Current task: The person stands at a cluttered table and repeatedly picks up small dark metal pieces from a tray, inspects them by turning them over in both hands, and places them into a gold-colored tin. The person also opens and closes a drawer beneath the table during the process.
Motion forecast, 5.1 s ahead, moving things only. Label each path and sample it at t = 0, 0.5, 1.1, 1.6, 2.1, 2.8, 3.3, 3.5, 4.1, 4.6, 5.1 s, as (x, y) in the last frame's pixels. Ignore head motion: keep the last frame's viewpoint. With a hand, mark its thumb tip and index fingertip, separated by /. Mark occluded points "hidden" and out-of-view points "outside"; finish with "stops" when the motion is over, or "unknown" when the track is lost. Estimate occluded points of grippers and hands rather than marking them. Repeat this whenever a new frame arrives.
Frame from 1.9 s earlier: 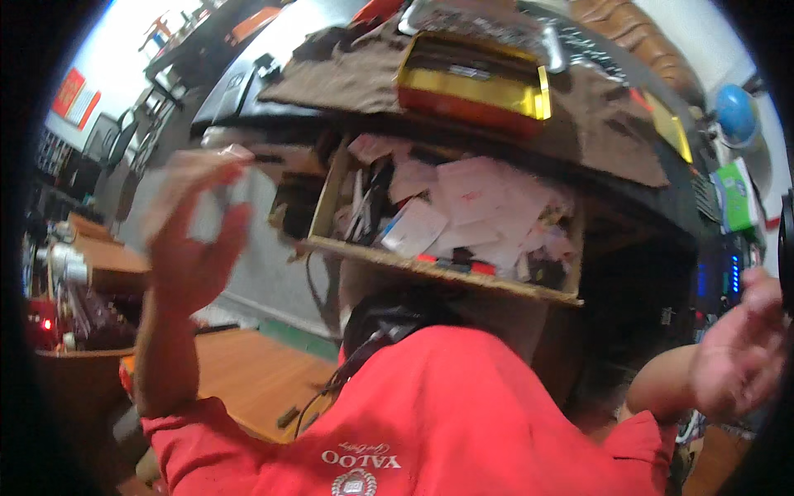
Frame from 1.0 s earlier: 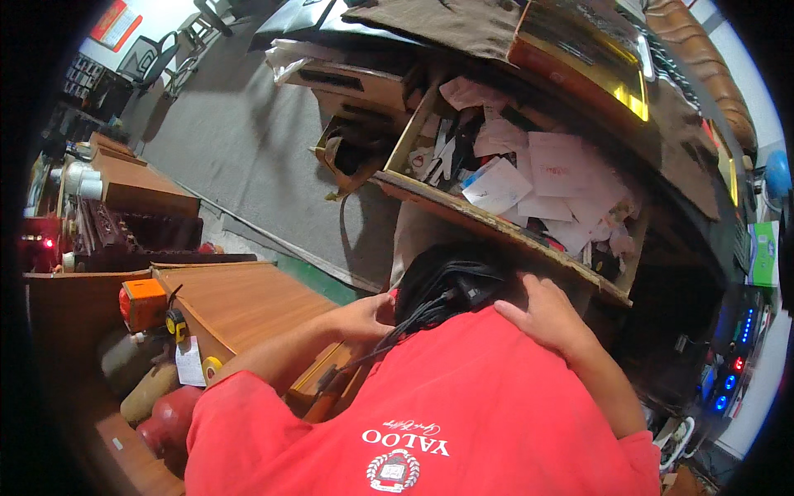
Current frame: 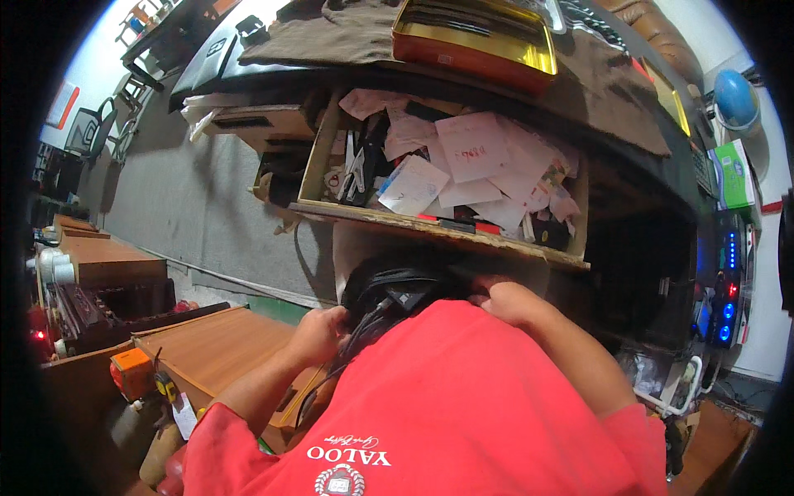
left hand: (352, 335)/(345, 324) (349, 332)/(346, 314) (359, 325)/(343, 315) (411, 313)/(419, 277) (378, 335)/(371, 315) (366, 304)/(360, 297) (362, 282)/(353, 281) (343, 297)/(339, 304) (321, 343)/(311, 357) (312, 342)/(308, 346) (285, 229)/(277, 221)
right hand: (471, 306)/(476, 285) (481, 298)/(488, 300) (442, 279)/(452, 290) (461, 261)/(465, 286) (436, 262)/(442, 284) (368, 307)/(371, 293) (380, 283)/(371, 275) (386, 287)/(378, 279) (396, 295)/(398, 287) unknown

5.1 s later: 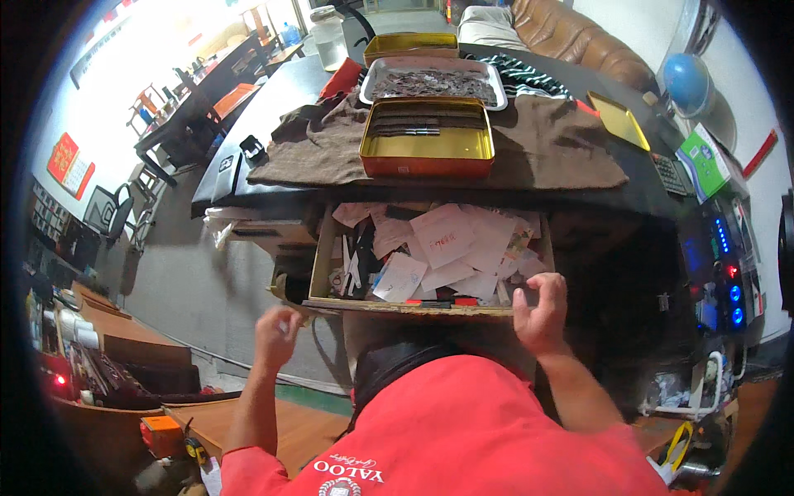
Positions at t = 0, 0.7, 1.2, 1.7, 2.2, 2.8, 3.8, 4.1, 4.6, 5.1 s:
wooden drawer full of papers: (434, 258) (433, 235) (411, 239) hidden hidden hidden hidden hidden hidden hidden
clear water bottle: (329, 40) (329, 40) (329, 40) (329, 40) (329, 40) (327, 41) (243, 89) (233, 99) (247, 77) (247, 77)
left hand: (301, 320)/(294, 314) (344, 232)/(341, 224) (314, 195)/(315, 196) (325, 69)/(334, 78) (317, 88)/(328, 91) (335, 46)/(300, 47) (251, 90)/(224, 89) (242, 101)/(210, 104) (286, 76)/(270, 76) (311, 79)/(291, 77)
right hand: (520, 291)/(532, 283) (510, 222)/(529, 200) (511, 205)/(521, 185) (479, 124)/(479, 119) (439, 142)/(442, 129) (496, 100)/(500, 104) (490, 100)/(494, 102) (488, 98)/(491, 99) (464, 104)/(467, 101) (444, 124)/(451, 114)

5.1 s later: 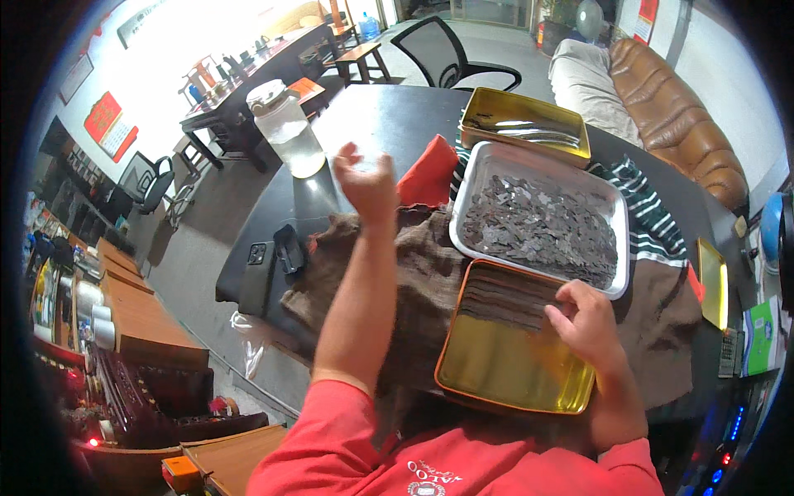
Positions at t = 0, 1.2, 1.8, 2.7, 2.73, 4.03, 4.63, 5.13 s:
clear water bottle: (288, 130) (266, 165) (273, 162) stops
stack of small dark metal pieces: hidden hidden hidden (552, 316) (556, 317) outside (532, 473) (535, 474)
left hand: (381, 156)/(351, 146) (266, 160)/(245, 146) (489, 179)/(486, 156) (541, 278)/(536, 252) (538, 287)/(536, 259) outside/(532, 477) (526, 475)/(521, 486) (526, 471)/(521, 490)
right hand: (549, 311)/(563, 300) (550, 315)/(562, 303) (530, 313)/(539, 301) (547, 318)/(557, 311) (551, 320)/(561, 312) outside/(533, 494) (535, 475)/(535, 469) (537, 476)/(538, 463)

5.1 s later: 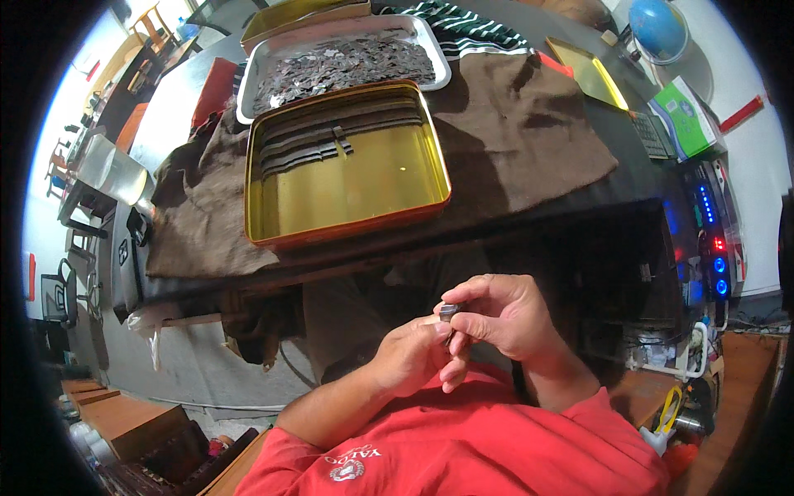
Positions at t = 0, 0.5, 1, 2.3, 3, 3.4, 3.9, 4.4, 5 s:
left hand: (441, 319)/(454, 348) (446, 316)/(464, 340) (450, 319)/(478, 342) (445, 310)/(463, 324) (450, 306)/(471, 296) (442, 313)/(462, 297) (438, 302)/(457, 291) (433, 296)/(452, 290) (422, 310)/(466, 297)
right hand: (458, 319)/(446, 299) (450, 311)/(443, 293) (459, 296)/(445, 300) (453, 326)/(445, 281) (452, 333)/(445, 286) (449, 331)/(440, 289) (434, 325)/(432, 286) (430, 328)/(432, 286) (437, 337)/(437, 287)

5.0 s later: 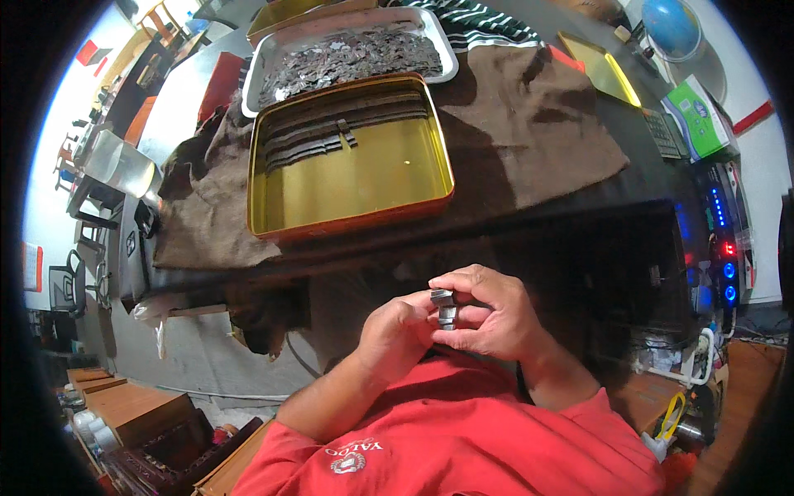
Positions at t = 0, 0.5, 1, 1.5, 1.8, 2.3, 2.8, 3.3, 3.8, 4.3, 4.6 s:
stack of small dark metal pieces: (445, 308) (445, 308) (448, 310) (441, 299) (446, 315) (462, 321) (466, 315) (464, 309) (451, 319) (441, 293) (438, 298)
left hand: (422, 307)/(469, 294) (423, 297)/(465, 292) (434, 301)/(465, 297) (451, 317)/(446, 261) (448, 335)/(453, 272) (460, 324)/(476, 346) (454, 320)/(474, 347) (460, 321)/(467, 347) (454, 327)/(443, 336) (442, 293)/(439, 280) (438, 295)/(442, 290)
right hand: (438, 334)/(438, 284) (437, 333)/(439, 285) (440, 337)/(439, 286) (449, 310)/(456, 279) (446, 320)/(449, 306) (462, 304)/(461, 303) (468, 293)/(459, 293) (478, 286)/(464, 290) (460, 317)/(460, 313) (463, 296)/(461, 292) (450, 312)/(447, 296)

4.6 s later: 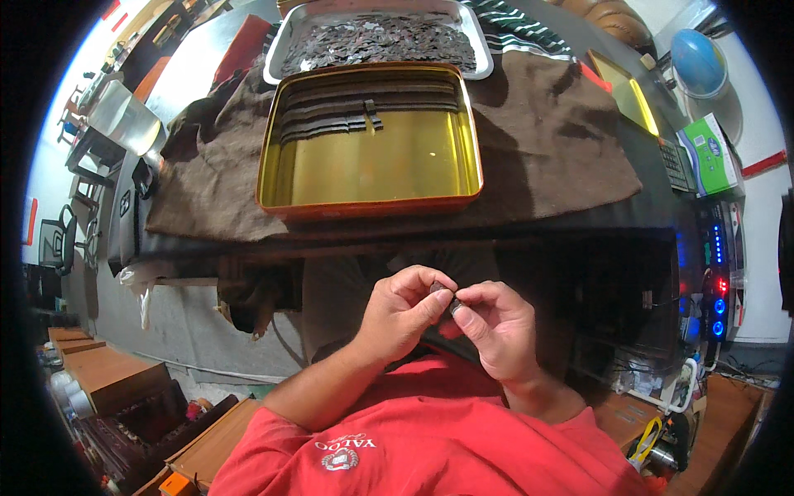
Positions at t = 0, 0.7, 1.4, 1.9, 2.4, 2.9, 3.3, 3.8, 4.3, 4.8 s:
stack of small dark metal pieces: (448, 298) (453, 301) (464, 305) (460, 300) (460, 311) (459, 320) (453, 301) (457, 305) (463, 305) (453, 295)
flat gold tin lid: (624, 92) (624, 92) (624, 92) (624, 92) (624, 92) (624, 92) (625, 92) (670, 114) (617, 182) (629, 175)
left hand: (448, 294)/(452, 290) (444, 304)/(456, 290) (442, 301)/(447, 293) (444, 293)/(454, 289) (448, 319)/(455, 324) (456, 328)/(466, 326) (455, 316)/(465, 307) (461, 315)/(464, 317) (467, 315)/(470, 316) (459, 308)/(463, 302)
right hand: (458, 313)/(458, 296) (454, 334)/(450, 321) (464, 321)/(467, 310) (465, 305)/(473, 287) (456, 319)/(454, 310) (530, 226)/(530, 220) (609, 107)/(611, 104) (686, 164)/(684, 169) (662, 233)/(660, 225) (578, 176)/(588, 155)

